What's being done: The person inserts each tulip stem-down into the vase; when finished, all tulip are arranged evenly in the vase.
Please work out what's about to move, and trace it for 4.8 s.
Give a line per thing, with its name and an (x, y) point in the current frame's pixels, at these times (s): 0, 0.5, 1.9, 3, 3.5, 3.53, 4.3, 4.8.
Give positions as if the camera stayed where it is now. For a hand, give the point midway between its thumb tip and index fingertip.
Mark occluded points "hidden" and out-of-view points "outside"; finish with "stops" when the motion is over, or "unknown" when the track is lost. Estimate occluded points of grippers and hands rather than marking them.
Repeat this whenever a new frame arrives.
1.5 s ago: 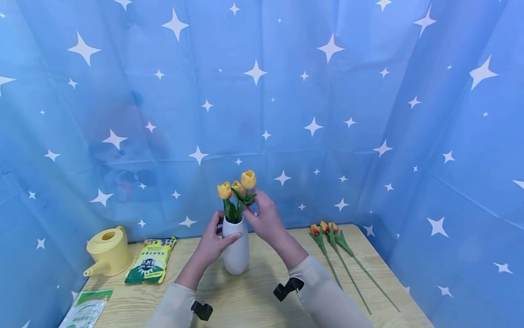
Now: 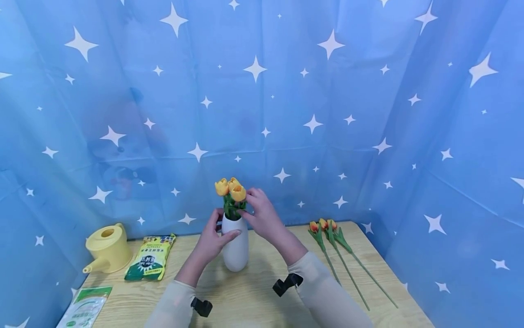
right hand: (243, 206) (243, 205) (271, 215) (328, 244) (332, 255) (332, 255) (332, 259) (325, 255)

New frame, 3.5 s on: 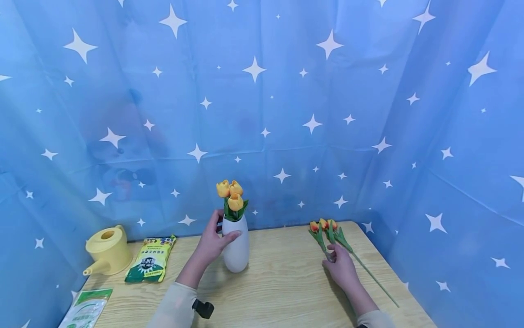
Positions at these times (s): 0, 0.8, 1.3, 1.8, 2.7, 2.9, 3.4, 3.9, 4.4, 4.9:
yellow-orange tulip: (322, 244) (320, 245) (315, 244) (311, 241) (324, 234) (325, 231) (321, 225) (315, 219) (310, 215) (311, 211)
right hand: (332, 255) (333, 259) (325, 255) (319, 250) (316, 242) (316, 239) (312, 234) (306, 229) (299, 227) (303, 214)

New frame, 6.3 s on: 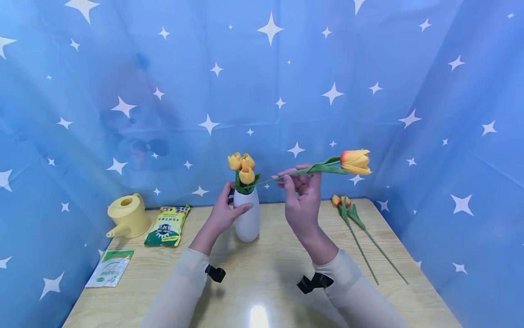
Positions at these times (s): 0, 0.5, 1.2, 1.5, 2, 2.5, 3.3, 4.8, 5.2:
yellow-orange tulip: (319, 169) (316, 165) (279, 173) (269, 177) (260, 178) (257, 175) (247, 172) (233, 173) (232, 174)
right hand: (298, 171) (293, 170) (266, 179) (257, 183) (256, 188) (254, 188) (251, 189) (246, 191) (246, 190)

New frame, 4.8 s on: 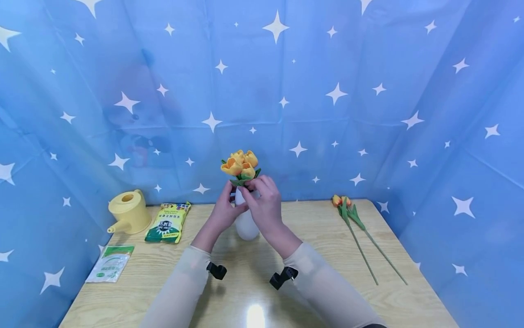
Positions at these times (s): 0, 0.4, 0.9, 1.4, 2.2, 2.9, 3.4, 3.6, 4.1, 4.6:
right hand: (249, 189) (248, 188) (250, 187) (250, 188) (259, 198) (312, 215) (352, 220) (357, 225) (356, 232) (356, 232)

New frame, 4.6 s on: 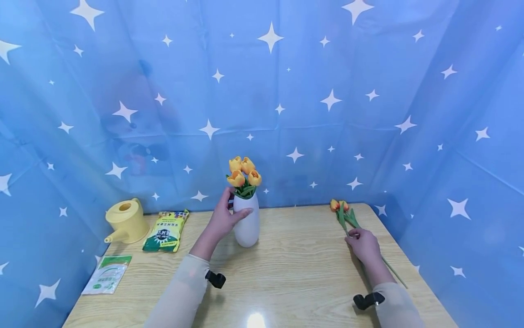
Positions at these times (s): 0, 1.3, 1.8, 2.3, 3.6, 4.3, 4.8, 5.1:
yellow-orange tulip: (344, 226) (338, 214) (345, 200) (346, 184) (327, 153) (308, 157) (289, 161) (288, 160)
right hand: (354, 236) (339, 221) (337, 206) (336, 192) (310, 165) (294, 169) (280, 173) (280, 169)

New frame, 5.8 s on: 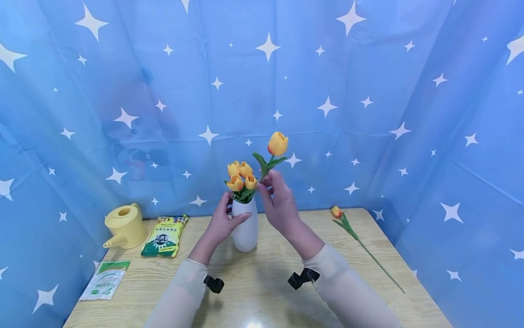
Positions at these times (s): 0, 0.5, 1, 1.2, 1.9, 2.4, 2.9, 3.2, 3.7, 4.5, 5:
yellow-orange tulip: (267, 168) (265, 180) (269, 178) (265, 182) (256, 184) (249, 187) stops
right hand: (265, 180) (261, 194) (267, 183) (263, 187) (257, 195) (253, 199) (252, 198) (252, 199) (251, 200) (266, 204) (296, 211)

